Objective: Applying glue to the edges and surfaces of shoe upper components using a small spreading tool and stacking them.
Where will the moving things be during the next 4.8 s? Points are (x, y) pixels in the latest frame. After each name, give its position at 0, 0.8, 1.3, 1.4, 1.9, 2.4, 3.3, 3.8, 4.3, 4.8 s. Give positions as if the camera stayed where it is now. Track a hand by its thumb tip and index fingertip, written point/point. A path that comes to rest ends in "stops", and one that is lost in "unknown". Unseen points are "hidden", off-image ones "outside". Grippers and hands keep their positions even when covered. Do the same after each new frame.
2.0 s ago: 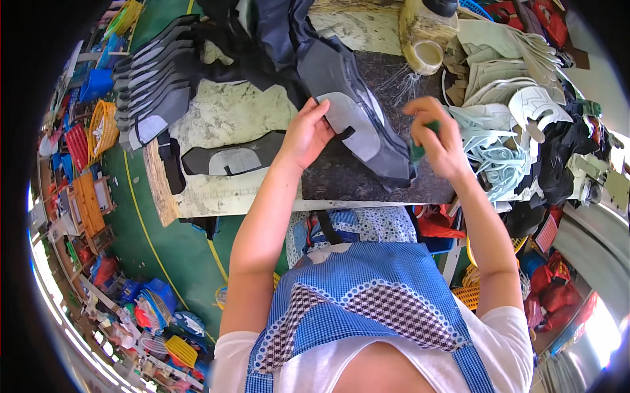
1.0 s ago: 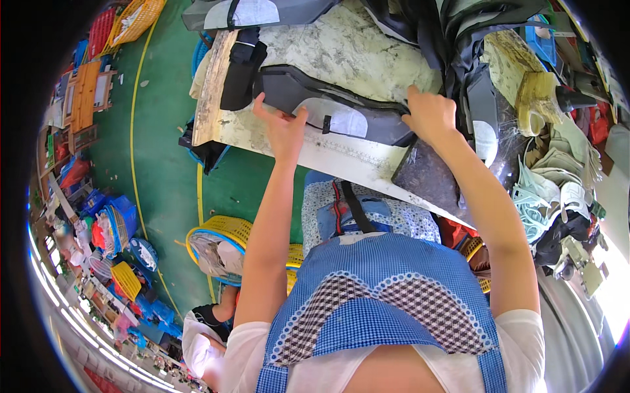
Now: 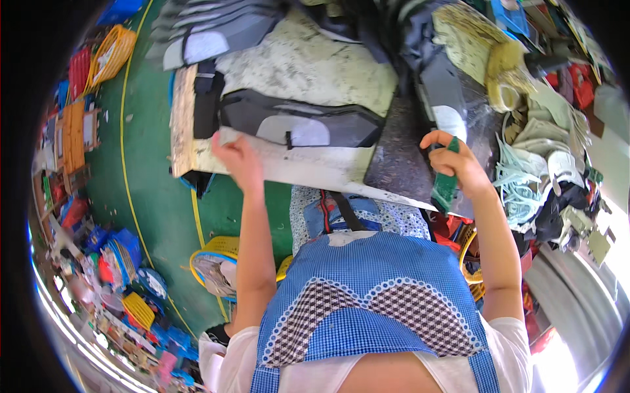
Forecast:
green glue spreader: (446, 182) (497, 197) (507, 161) (528, 140) (497, 118) (472, 141) (488, 156) (413, 174) (482, 130) (521, 104)
grey shoe upper piece: (448, 116) (448, 116) (448, 116) (448, 116) (446, 131) (433, 134) (436, 136) (314, 185) (297, 141) (294, 143)
left hand: (242, 139)/(218, 133) (328, 127)/(325, 124) (340, 201)/(325, 211) (324, 232)/(311, 236) (433, 127)/(407, 96) (420, 123)/(410, 118) (417, 107)/(421, 105) (256, 178)/(265, 152) (257, 135)/(224, 126) (414, 119)/(404, 99)
right hand: (435, 158)/(422, 150) (511, 167)/(503, 160) (527, 161)/(524, 155) (543, 146)/(537, 143) (516, 109)/(505, 113) (472, 136)/(475, 139) (481, 156)/(475, 139) (394, 196)/(391, 173) (368, 139)/(369, 132) (530, 102)/(525, 104)

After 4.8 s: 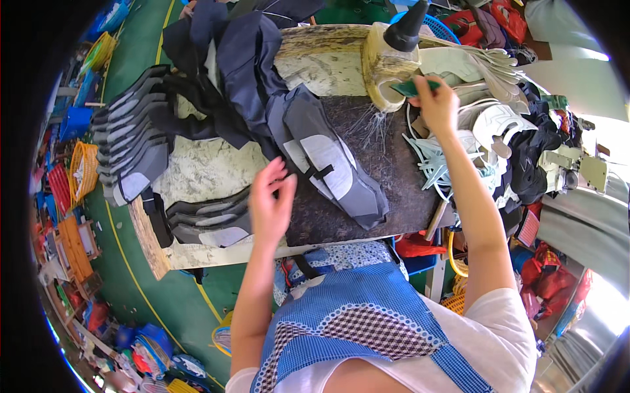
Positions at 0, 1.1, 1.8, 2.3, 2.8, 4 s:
green glue spreader: (411, 87) (374, 178) (331, 212) (299, 236) hidden (333, 160)
grey shoe upper piece: (330, 162) (328, 163) (305, 191) (222, 273) (227, 239) (222, 241)
left hand: (290, 178)/(279, 162) (316, 156)/(309, 138) (278, 181)/(287, 161) (203, 282)/(193, 271) (209, 242)/(178, 247) (304, 168)/(299, 151)
right hand: (417, 79)/(418, 84) (375, 176)/(378, 174) (348, 171)/(334, 161) (282, 251)/(293, 248) (273, 226)/(282, 207) (340, 141)/(345, 146)

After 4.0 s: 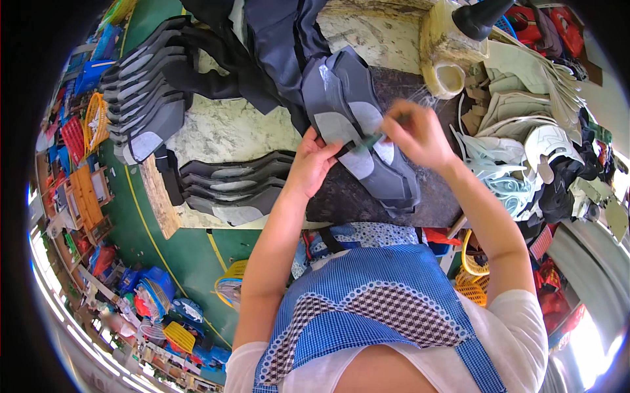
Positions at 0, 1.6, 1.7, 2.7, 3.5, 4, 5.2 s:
green glue spreader: (372, 140) hidden hidden (471, 90) (415, 158) (426, 163) hidden
grey shoe upper piece: (346, 142) (234, 218) (235, 213) (237, 219) (237, 219) (237, 219) hidden
grey shoe upper piece: hidden (367, 128) (367, 128) (370, 132) (375, 133) (374, 135) (238, 207)
left hand: (337, 141)/(334, 121) (220, 225)/(214, 228) (221, 219)/(214, 221) (362, 128)/(351, 117) (361, 131)/(357, 111) (348, 116)/(355, 112) (229, 210)/(208, 213)
right hand: (384, 122)/(388, 126) (287, 199)/(298, 193) (285, 193)/(295, 187) (478, 79)/(469, 89) (427, 150)/(429, 153) (428, 157)/(423, 150) (293, 186)/(299, 179)

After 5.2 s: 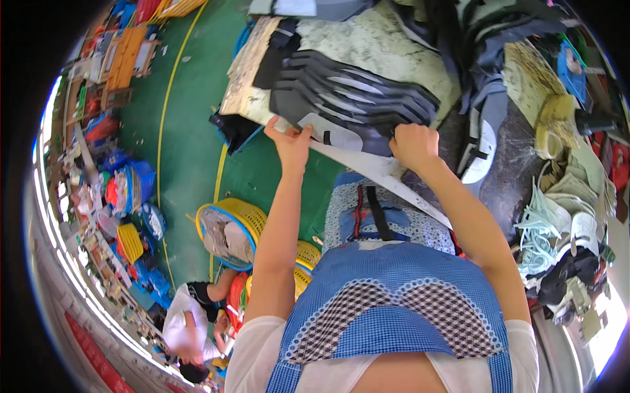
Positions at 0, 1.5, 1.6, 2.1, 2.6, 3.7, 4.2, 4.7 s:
green glue spreader: hidden (494, 158) (497, 198) (498, 165) (503, 217) hidden (533, 145) (557, 150)
grey shoe upper piece: (333, 130) (346, 139) (346, 139) (346, 139) (346, 139) hidden hidden hidden
grey shoe upper piece: (482, 149) (477, 154) (480, 155) (491, 157) (493, 157) (319, 148) (319, 154) (320, 156)
left hand: (308, 130)/(279, 120) (466, 144)/(459, 127) (469, 145)/(462, 129) (480, 131)/(478, 128) (478, 125)/(480, 127) (294, 145)/(266, 141) (277, 152)/(274, 145) (319, 157)/(322, 153)
right hand: (394, 146)/(400, 144) (511, 152)/(509, 157) (509, 185)/(508, 189) (510, 176)/(511, 176) (514, 213)/(512, 211) (383, 150)/(394, 150) (552, 155)/(547, 156) (566, 178)/(563, 168)

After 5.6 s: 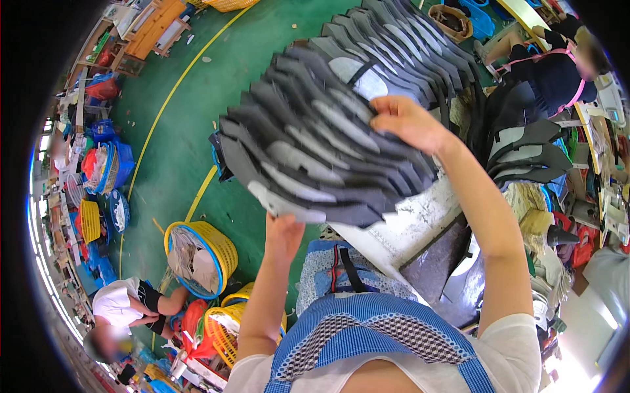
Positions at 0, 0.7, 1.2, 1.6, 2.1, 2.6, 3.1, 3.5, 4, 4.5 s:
grey shoe upper piece: (290, 204) (289, 153) (296, 149) stops
overlapping stack of grey shoe uppers: (320, 142) (322, 114) (320, 115) (312, 112) (337, 110) stops
bundle of black and grey shoe uppers: (517, 147) (517, 147) (517, 147) (517, 147) (524, 158) (524, 156) (510, 153) (513, 156) (530, 156) (511, 155)
left hand: (291, 219)/(285, 187) (290, 177)/(286, 151) (304, 165)/(295, 145) (286, 158)/(288, 149) (401, 170)/(403, 163) (491, 154)/(494, 124) (477, 139)/(467, 115) (486, 139)/(474, 113) (498, 130)/(485, 116) (476, 150)/(465, 124)
right hand: (371, 129)/(361, 123) (356, 97)/(355, 90) (366, 97)/(371, 95) (391, 114)/(397, 111) (489, 183)/(515, 185) (511, 169)/(510, 168) (487, 223)/(503, 216) (473, 251)/(502, 246) (500, 177)/(523, 169) (509, 188)/(520, 183)

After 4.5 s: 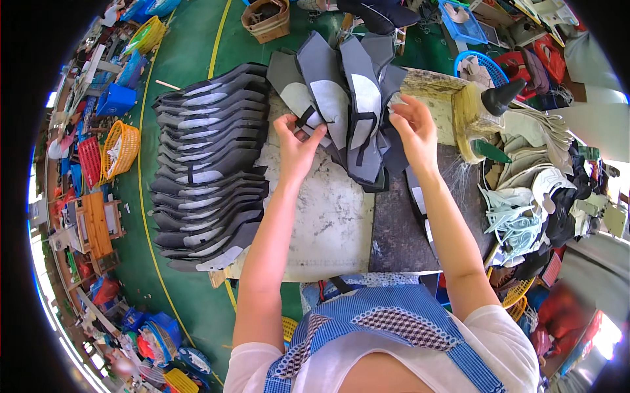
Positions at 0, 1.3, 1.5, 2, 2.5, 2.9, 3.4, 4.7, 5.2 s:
bundle of black and grey shoe uppers: (340, 103) (338, 109) (330, 107) (366, 135) (342, 135) (305, 125) (314, 127) (299, 121) (312, 112)
small black strip: hidden hidden hidden (457, 282) hidden hidden hidden (278, 161) hidden
left hand: (322, 127)/(295, 117) (312, 131)/(280, 108) (294, 133)/(264, 116) (456, 297)/(463, 265) (296, 330)/(287, 326) (287, 335)/(288, 340) (299, 138)/(277, 126) (266, 145)/(270, 159) (266, 223)/(284, 244)
right hand: (385, 121)/(397, 99) (470, 315)/(472, 315) (447, 332)/(453, 330) (463, 278)/(450, 278) (363, 168)/(381, 133) (337, 138)/(361, 98) (362, 172)/(381, 119) (336, 134)/(358, 54) (330, 131)/(339, 72)

